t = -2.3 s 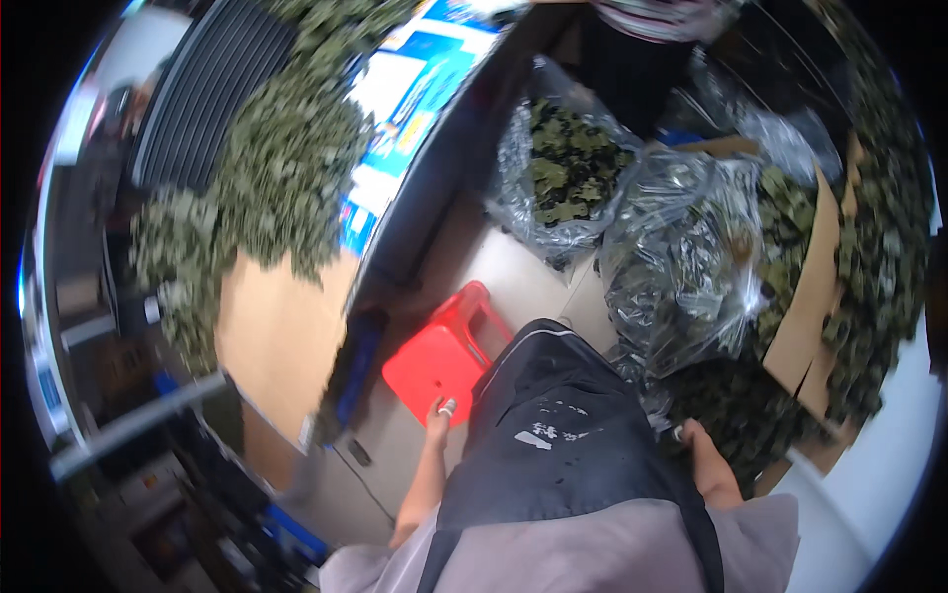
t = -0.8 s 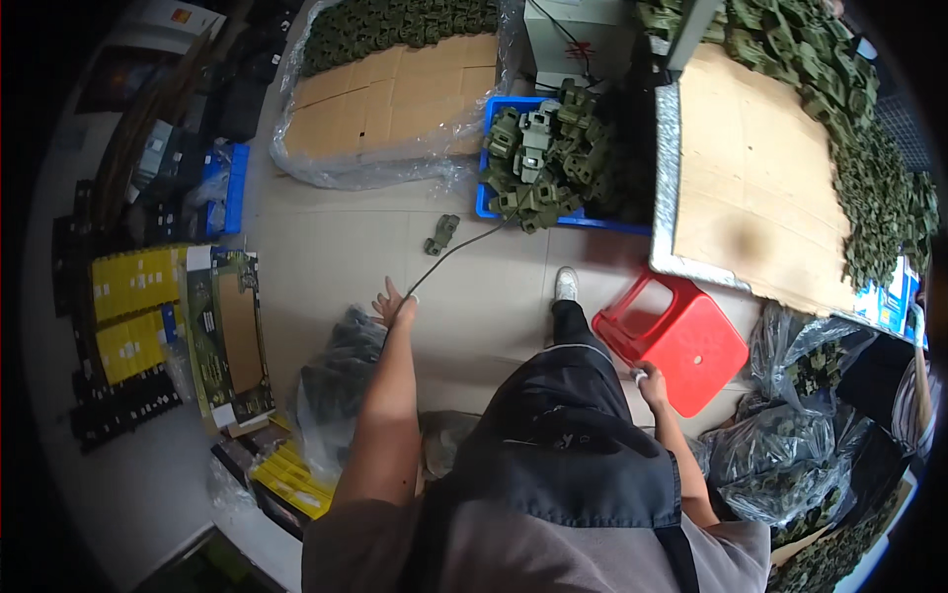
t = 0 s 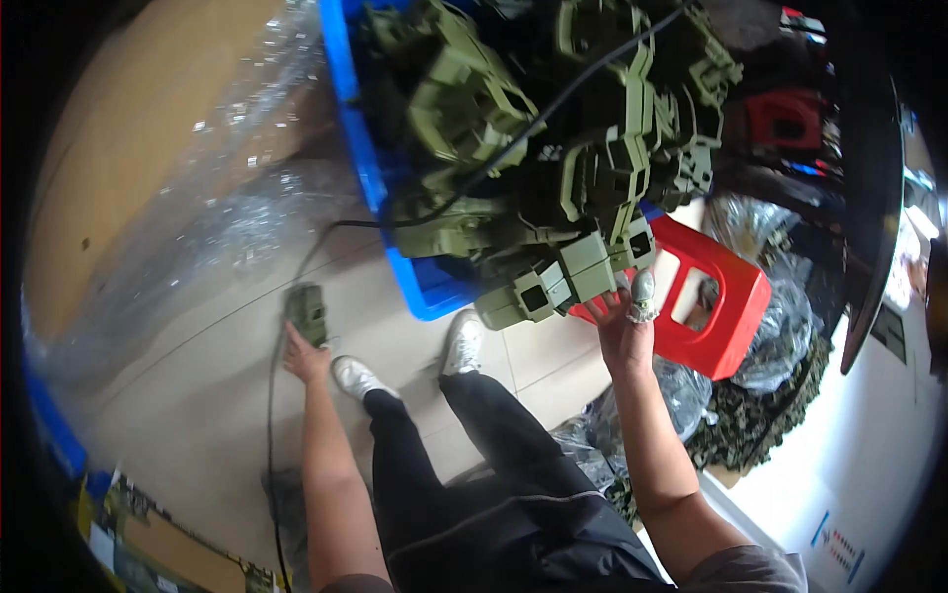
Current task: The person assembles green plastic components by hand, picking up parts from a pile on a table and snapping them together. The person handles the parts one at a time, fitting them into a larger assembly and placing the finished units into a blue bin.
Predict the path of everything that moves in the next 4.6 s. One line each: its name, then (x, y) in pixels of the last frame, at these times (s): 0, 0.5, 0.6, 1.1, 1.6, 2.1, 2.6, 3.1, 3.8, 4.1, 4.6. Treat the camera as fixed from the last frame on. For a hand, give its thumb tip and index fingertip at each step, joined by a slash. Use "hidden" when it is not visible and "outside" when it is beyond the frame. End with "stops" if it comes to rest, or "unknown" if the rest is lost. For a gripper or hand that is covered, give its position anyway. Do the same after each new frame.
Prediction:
green plastic vehicle shell: (307, 314) (557, 447) (621, 328) (852, 521) hidden hidden hidden hidden hidden hidden hidden
green plastic vehicle shell: (570, 277) (547, 266) (571, 231) (810, 352) (896, 168) hidden hidden hidden hidden hidden hidden
green plastic vehicle shell: hidden hidden hidden hidden hidden (597, 59) (597, 59) (672, 96) (898, 360) hidden hidden
green plastic vehicle shell: hidden hidden hidden hidden hidden (400, 103) (400, 103) (419, 78) (415, 81) hidden hidden
left hand: (324, 347)/(284, 319) (498, 450)/(509, 388) (537, 381)/(533, 309) (729, 535)/(744, 471) unknown
right hand: (642, 281)/(633, 259) (596, 266)/(572, 251) (585, 260)/(561, 244) (817, 414)/(832, 357) unknown

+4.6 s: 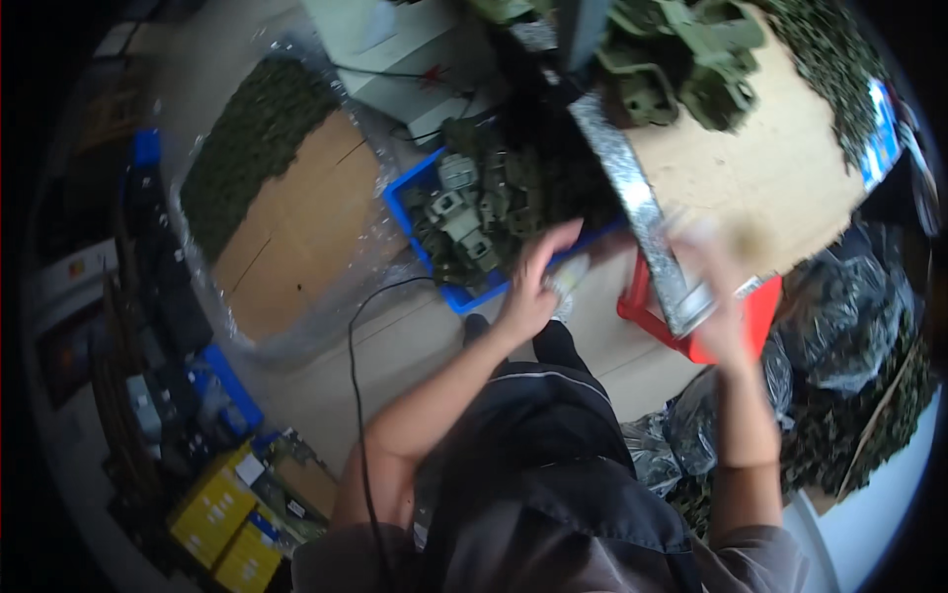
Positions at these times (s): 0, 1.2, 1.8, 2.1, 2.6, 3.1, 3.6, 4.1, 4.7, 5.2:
large bunch of green plastic shells: hidden (462, 209) (490, 201) (498, 203) (487, 273) (764, 13) (733, 33) (760, 83) hidden hidden
small bunch of green plastic shells: hidden hidden hidden hidden hidden hidden hidden (494, 247) (484, 252) (483, 286)
left hand: (556, 276)/(568, 227) (427, 258)/(427, 241) (467, 218)/(462, 206) (464, 201)/(470, 196) (427, 288)/(451, 267) (786, 9)/outside unknown
right hand: (675, 268)/(669, 226) (469, 182)/(469, 175) (539, 193)/(558, 182) (540, 190)/(552, 193) (552, 271)/(564, 238) unknown

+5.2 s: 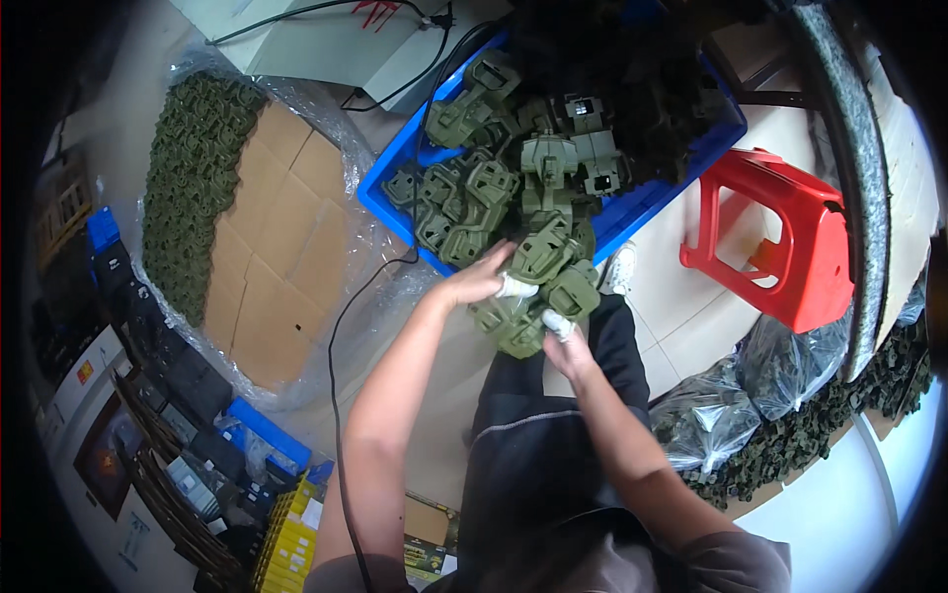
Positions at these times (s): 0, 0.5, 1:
small bunch of green plastic shells: (533, 289) (652, 394) hidden
left hand: (525, 296)/(513, 246) (613, 497)/(638, 387) unknown
right hand: (555, 315)/(555, 297) (711, 460)/(728, 351) unknown

